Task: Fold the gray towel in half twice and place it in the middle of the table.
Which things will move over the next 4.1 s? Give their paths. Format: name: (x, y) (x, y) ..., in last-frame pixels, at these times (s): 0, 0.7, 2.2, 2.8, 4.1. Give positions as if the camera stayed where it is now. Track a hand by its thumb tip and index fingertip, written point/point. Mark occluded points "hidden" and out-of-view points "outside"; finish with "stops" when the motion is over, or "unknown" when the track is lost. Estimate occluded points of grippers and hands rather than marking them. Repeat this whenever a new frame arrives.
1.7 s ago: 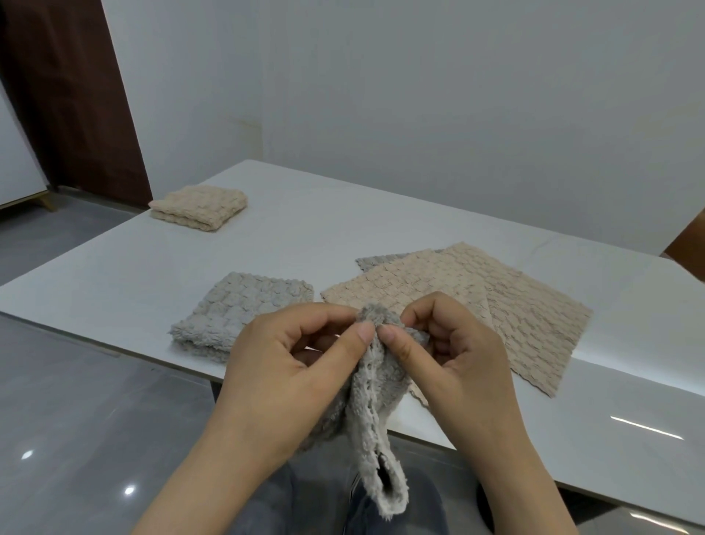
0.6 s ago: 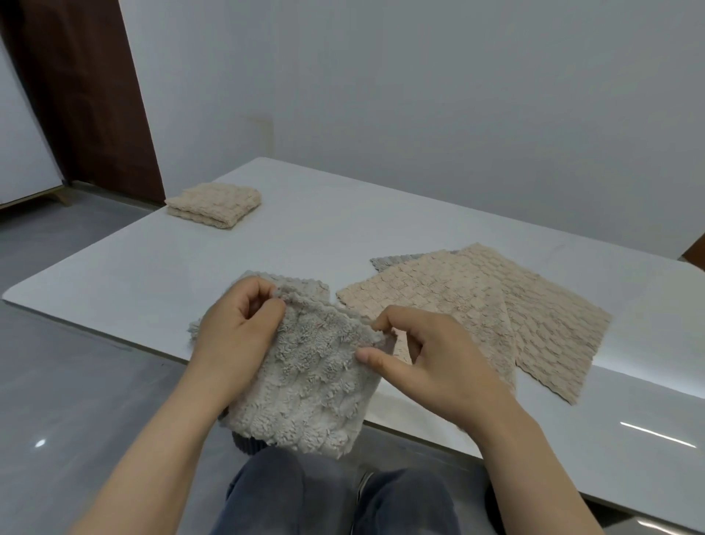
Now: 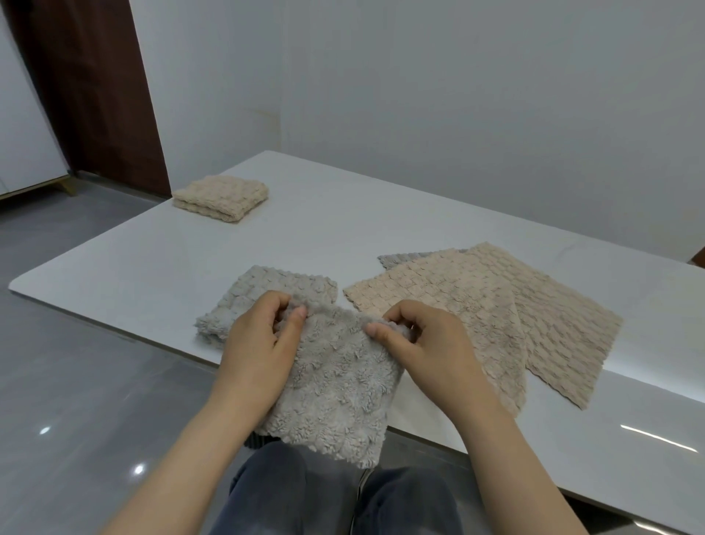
gray textured towel: (328, 381) (332, 361) (357, 348) (384, 220) (372, 187)
left hand: (303, 303)/(304, 310) (301, 280)/(306, 305) (333, 327)/(351, 307) (358, 205)/(373, 194) (356, 170)/(360, 174)
right hand: (365, 324)/(383, 337) (374, 335)/(377, 358) (389, 360)/(390, 318) (403, 227)/(408, 205) (387, 182)/(392, 175)

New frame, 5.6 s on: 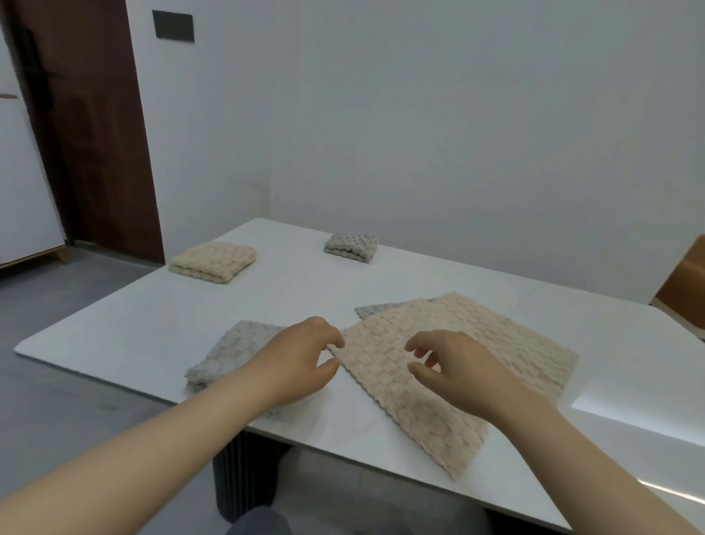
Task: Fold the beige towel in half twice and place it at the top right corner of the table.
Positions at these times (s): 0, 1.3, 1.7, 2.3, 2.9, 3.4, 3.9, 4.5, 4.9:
beige textured towel: (419, 364) (419, 364) (416, 357) (418, 345) (451, 351) (434, 341) (405, 391) (390, 395) (380, 403)
left hand: (343, 351)/(350, 338) (391, 419)/(400, 392) (403, 410)/(403, 404) (399, 388)/(399, 384) (363, 335)/(364, 345) (335, 253)/(335, 268) (316, 264)/(312, 271) (331, 299)/(325, 292) (343, 329)/(344, 319)
right hand: (406, 355)/(400, 341) (433, 431)/(409, 418) (445, 430)/(414, 409) (442, 386)/(437, 389) (486, 313)/(473, 313) (537, 241)/(523, 241) (508, 278)/(511, 286) (461, 311)/(455, 300) (420, 335)/(410, 334)

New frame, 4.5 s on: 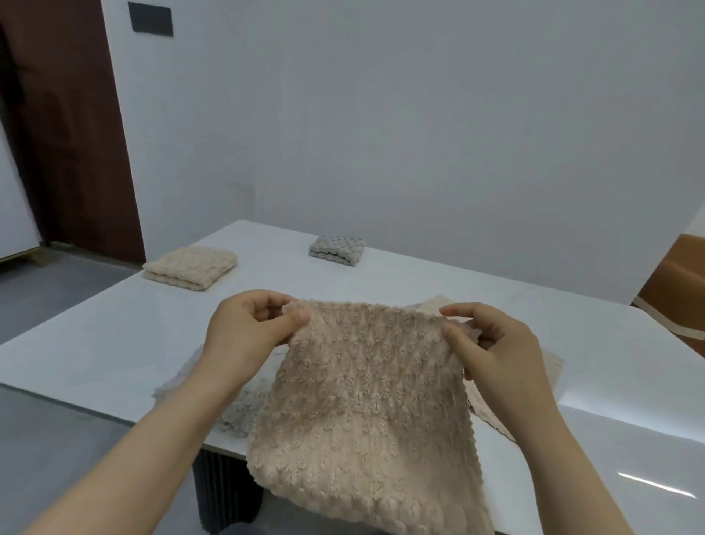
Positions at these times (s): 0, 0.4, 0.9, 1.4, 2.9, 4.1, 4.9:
beige textured towel: (372, 414) (359, 422) (328, 432) (329, 436) (301, 467) (290, 435) (278, 408)
left hand: (308, 314)/(302, 307) (321, 347)/(321, 337) (310, 353)/(308, 345) (320, 353)/(320, 350) (325, 377)/(338, 366) (303, 344)/(311, 347) (247, 316)/(261, 310)
right hand: (445, 325)/(438, 315) (402, 353)/(391, 353) (372, 384)/(342, 349) (351, 367)/(354, 366) (323, 385)/(329, 389) (327, 385)/(324, 372) (373, 374)/(374, 374)

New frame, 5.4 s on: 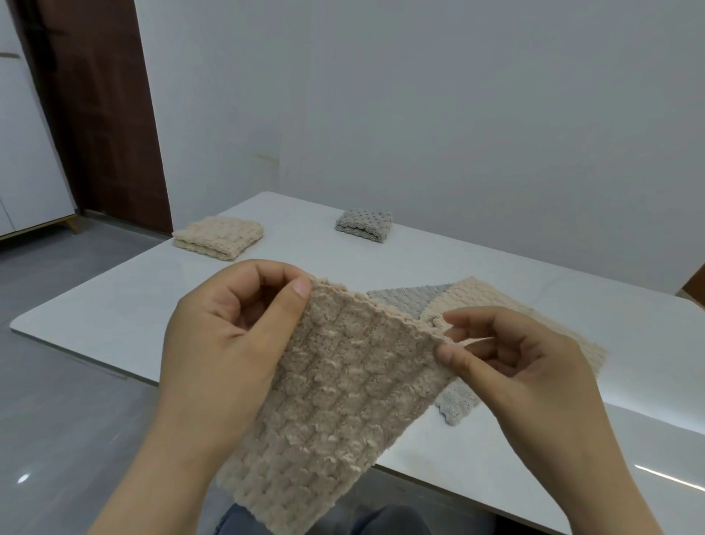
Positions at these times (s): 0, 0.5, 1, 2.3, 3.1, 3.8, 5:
beige textured towel: (331, 397) (342, 403) (346, 433) (407, 400) (414, 395) (402, 398) (389, 402)
left hand: (304, 278)/(316, 272) (348, 308)/(359, 319) (356, 305)/(366, 315) (357, 419)/(335, 438) (327, 428)/(309, 442) (291, 395)/(294, 390) (276, 359)/(270, 369)
right hand: (433, 354)/(440, 329) (394, 341)/(391, 305) (366, 329)/(363, 329) (450, 289)/(444, 305) (501, 283)/(498, 291) (515, 312)/(509, 317) (507, 337)/(503, 341)

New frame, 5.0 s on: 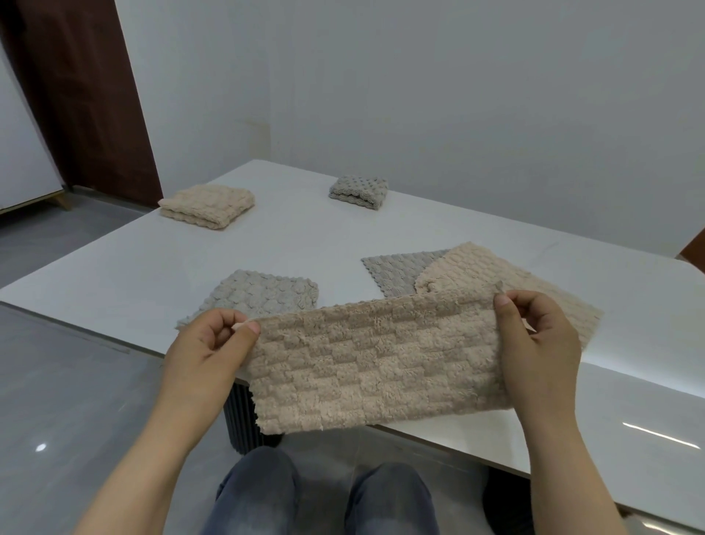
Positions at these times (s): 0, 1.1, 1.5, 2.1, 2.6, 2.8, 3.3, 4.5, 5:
beige textured towel: (380, 362) (372, 360) (371, 373) (363, 400) (363, 401) (364, 400) (336, 402) (301, 377) (310, 373)
left hand: (264, 322)/(259, 332) (317, 312)/(308, 294) (350, 324)/(342, 314) (352, 332)/(363, 326) (357, 331)/(364, 336) (366, 341)/(369, 331) (340, 341)/(341, 341) (295, 306)/(296, 313) (293, 301)/(295, 290)
right hand: (502, 295)/(497, 299) (452, 303)/(455, 314) (395, 319)/(403, 326) (375, 333)/(367, 303) (372, 335)/(380, 329) (372, 331)/(384, 329) (360, 344)/(369, 332) (349, 371)/(354, 340) (354, 368)/(356, 336)

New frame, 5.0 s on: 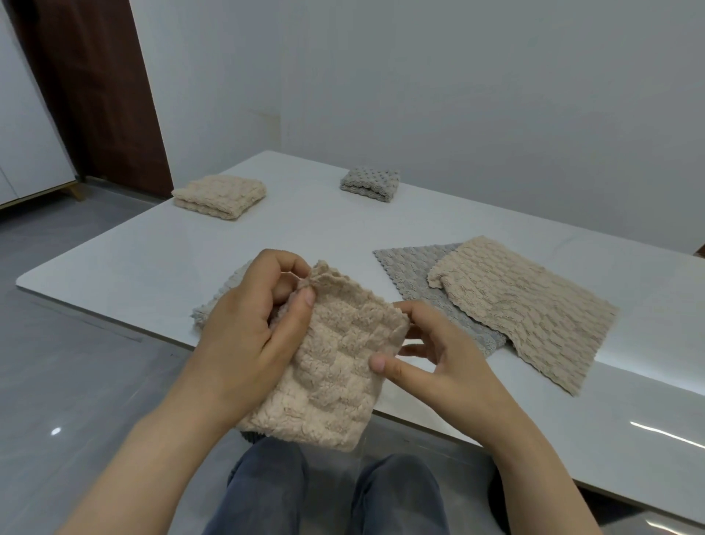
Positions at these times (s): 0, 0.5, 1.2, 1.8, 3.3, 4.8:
beige textured towel: (328, 362) (339, 363) (358, 360) (362, 328) (491, 282) (571, 229)
left hand: (312, 290)/(315, 279) (317, 295)/(341, 296) (344, 328)/(354, 269) (342, 289)/(348, 235) (479, 283)/(475, 255) (562, 226)/(559, 219)
right hand: (371, 358)/(373, 327) (389, 349)/(397, 338) (402, 356)/(392, 320) (401, 324)/(401, 299) (505, 294)/(501, 263) (578, 226)/(583, 223)

